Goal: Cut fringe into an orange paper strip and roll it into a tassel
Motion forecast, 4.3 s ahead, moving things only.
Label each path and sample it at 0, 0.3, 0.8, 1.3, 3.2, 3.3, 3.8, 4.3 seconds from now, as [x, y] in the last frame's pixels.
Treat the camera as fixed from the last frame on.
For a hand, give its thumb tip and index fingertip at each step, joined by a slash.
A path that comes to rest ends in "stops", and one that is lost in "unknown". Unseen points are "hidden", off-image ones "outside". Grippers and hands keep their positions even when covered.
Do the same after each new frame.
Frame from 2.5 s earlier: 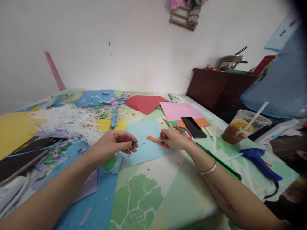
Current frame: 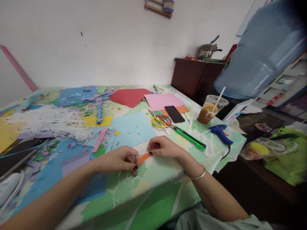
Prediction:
orange paper strip: [143, 158] [142, 163] [139, 167] [137, 162] [128, 177] stops
blue hot glue gun: [221, 134] [221, 134] [221, 134] [221, 134] hidden [243, 141] [192, 156] [181, 172]
left hand: [137, 168]/[139, 170] [136, 174]/[136, 174] [133, 177]/[135, 177] [130, 175]/[131, 175] [150, 167]/[153, 168] [152, 168]/[155, 169] [147, 148]/[147, 148] [148, 150]/[147, 151]
right hand: [151, 153]/[149, 152] [150, 151]/[148, 153] [146, 159]/[145, 158] [151, 144]/[148, 145] unknown

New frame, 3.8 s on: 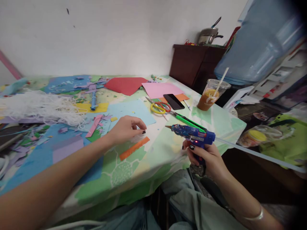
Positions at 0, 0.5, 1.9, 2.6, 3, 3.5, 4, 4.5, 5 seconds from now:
blue hot glue gun: [194, 136] [182, 154] [179, 154] stops
left hand: [146, 131]/[146, 132] [147, 134]/[146, 135] [144, 149]/[143, 151] [145, 149]/[142, 150] [146, 150]/[143, 151] [146, 151]/[145, 151] [148, 152]/[146, 152] [148, 152]/[144, 154] [148, 151]/[142, 155]
right hand: [191, 146]/[188, 148] [180, 162]/[178, 161] [177, 165]/[180, 170] [178, 166]/[179, 168] [178, 167]/[179, 168] [179, 166]/[181, 168] [179, 167]/[178, 166] [178, 167]/[181, 169] [178, 167]/[182, 170]

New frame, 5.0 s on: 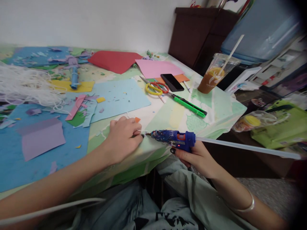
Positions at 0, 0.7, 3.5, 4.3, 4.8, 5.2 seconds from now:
right hand: [174, 151]/[178, 154] [174, 151]/[177, 154] [173, 151]/[170, 152] [172, 151]/[169, 151] unknown

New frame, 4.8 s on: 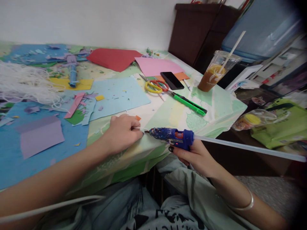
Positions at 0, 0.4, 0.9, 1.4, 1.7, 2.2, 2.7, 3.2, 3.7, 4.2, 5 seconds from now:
blue hot glue gun: [178, 137] [182, 137] [232, 127] [225, 105] [224, 99] [218, 100] [222, 101] stops
short white string piece: [141, 129] [141, 130] [143, 129] [140, 122] [143, 123] [141, 121] [145, 122] [146, 120] [150, 121] [153, 123] [153, 124]
left hand: [140, 133]/[131, 135] [140, 133]/[131, 135] [140, 133]/[131, 130] [145, 126]/[138, 130] [145, 126]/[137, 132] [143, 121]/[140, 130] [143, 120]/[141, 128] [139, 123]/[135, 130] [143, 120]/[134, 129] [147, 116]/[138, 119] [152, 121]/[142, 120]

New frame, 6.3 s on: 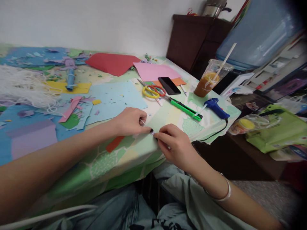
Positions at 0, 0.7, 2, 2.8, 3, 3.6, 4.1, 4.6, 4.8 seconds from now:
orange paper strip: [115, 144] [115, 144] [115, 144] [115, 144] [115, 144] [115, 144] [118, 137] [148, 118] [160, 120]
short white string piece: [150, 130] [151, 131] [153, 133] [154, 133] [152, 133] [129, 131] [131, 124] [133, 118] [134, 119]
left hand: [150, 129]/[140, 125] [151, 127]/[140, 125] [150, 131]/[144, 126] [151, 132]/[146, 126] [149, 130]/[146, 128] [127, 129]/[125, 131] [110, 126]/[110, 127] [129, 116]/[132, 119] [131, 117]/[132, 120]
right hand: [160, 138]/[153, 140] [161, 141]/[154, 142] [158, 141]/[152, 137] [158, 144]/[154, 148] [161, 145]/[155, 146] [156, 120]/[146, 118] [133, 126]/[133, 124] [160, 116]/[157, 116] [168, 119]/[165, 119]

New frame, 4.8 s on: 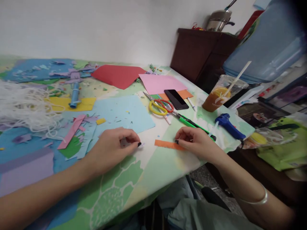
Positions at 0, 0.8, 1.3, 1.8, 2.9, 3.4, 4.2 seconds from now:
orange paper strip: [170, 145] [155, 122] [155, 122] [155, 122] [155, 122] [155, 122] hidden
short white string piece: [142, 145] [135, 148] [133, 142] [134, 140] [131, 141] [130, 142] [139, 136]
left hand: [138, 143]/[139, 145] [129, 146]/[134, 148] [127, 141]/[131, 141] [126, 139]/[131, 140] [125, 141]/[131, 145] [122, 143]/[126, 145] [93, 116]/[103, 121]
right hand: [179, 143]/[176, 142] [153, 135]/[151, 134] [136, 144]/[134, 143] [138, 142]/[137, 143] [134, 143]/[136, 145] [135, 143]/[136, 144] [146, 137]/[144, 138]

